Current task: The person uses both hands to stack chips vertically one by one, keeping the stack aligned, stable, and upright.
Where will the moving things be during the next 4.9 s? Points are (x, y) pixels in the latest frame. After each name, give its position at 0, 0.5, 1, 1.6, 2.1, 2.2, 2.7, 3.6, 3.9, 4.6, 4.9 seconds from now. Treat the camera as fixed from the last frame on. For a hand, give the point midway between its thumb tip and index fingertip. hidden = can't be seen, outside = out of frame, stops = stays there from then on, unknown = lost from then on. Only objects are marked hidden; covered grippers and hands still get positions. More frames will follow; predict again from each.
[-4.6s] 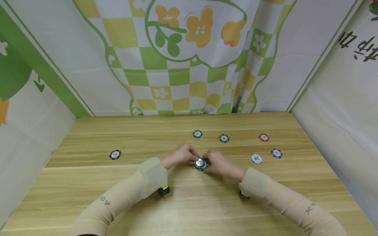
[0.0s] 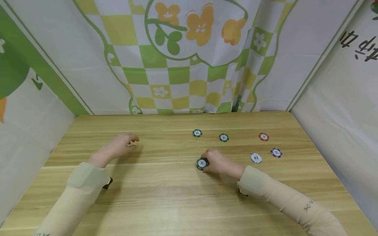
black poker chip: (114, 154) (114, 154) (115, 152) (117, 153) (118, 154) (120, 154) (132, 154) (156, 155) (163, 155) (176, 157) (182, 158)
left hand: (134, 143) (121, 142) (114, 149) (115, 153) (117, 150) (119, 150) (131, 152) (155, 153) (162, 154) (173, 154) (178, 153)

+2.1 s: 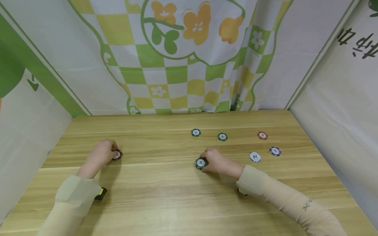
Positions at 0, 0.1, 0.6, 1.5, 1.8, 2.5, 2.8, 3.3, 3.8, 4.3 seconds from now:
black poker chip: (116, 155) (118, 154) (131, 155) (155, 155) (162, 156) (175, 157) (181, 158) (188, 158) (192, 158) (196, 161)
left hand: (115, 151) (117, 151) (129, 152) (153, 154) (160, 154) (172, 154) (177, 153) (182, 154) (185, 154) (188, 157)

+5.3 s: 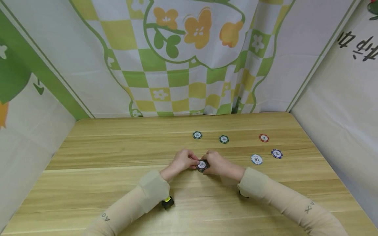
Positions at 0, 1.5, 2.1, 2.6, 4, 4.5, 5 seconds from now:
green poker chip: (197, 135) (197, 135) (197, 135) (198, 135) hidden (195, 146) (194, 154)
left hand: (194, 162) (188, 140) (193, 134) (195, 137) unknown

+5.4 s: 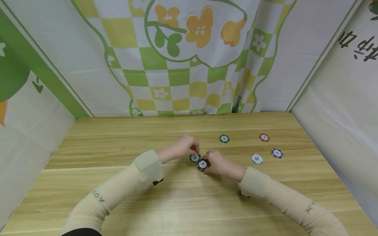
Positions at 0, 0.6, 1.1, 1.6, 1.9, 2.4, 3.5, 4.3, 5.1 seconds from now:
green poker chip: (195, 157) (197, 161) (200, 162) (201, 164) stops
left hand: (192, 154) (192, 156) (192, 158) (195, 160) (195, 160) (195, 160) (196, 167) stops
right hand: (198, 166) (198, 166) (197, 165) (198, 166) (197, 166) (198, 165) (205, 163) (212, 140) (217, 140)

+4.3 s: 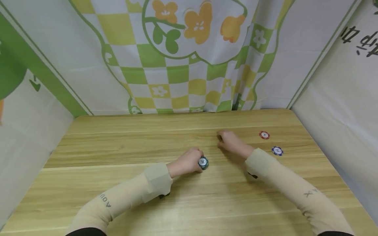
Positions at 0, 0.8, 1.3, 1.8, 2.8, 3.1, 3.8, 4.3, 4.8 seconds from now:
green poker chip: hidden (224, 139) (227, 143) (229, 150) (216, 157) (212, 158) (206, 160) stops
right hand: (212, 138) (216, 138) (219, 144) (222, 145) (213, 152) (210, 153) (205, 158) stops

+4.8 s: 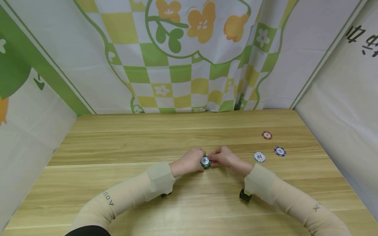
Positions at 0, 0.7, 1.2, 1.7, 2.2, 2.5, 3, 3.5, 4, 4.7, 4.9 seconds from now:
light blue 10 poker chip: (259, 157) (259, 157) (259, 157) (259, 157) (259, 157) (259, 157) (258, 157) (257, 161) (251, 163) (239, 162) (236, 162)
right hand: (204, 157) (204, 157) (213, 158) (232, 156) (244, 154) (248, 155) (249, 156) (247, 158) (244, 158) (235, 158) (232, 158)

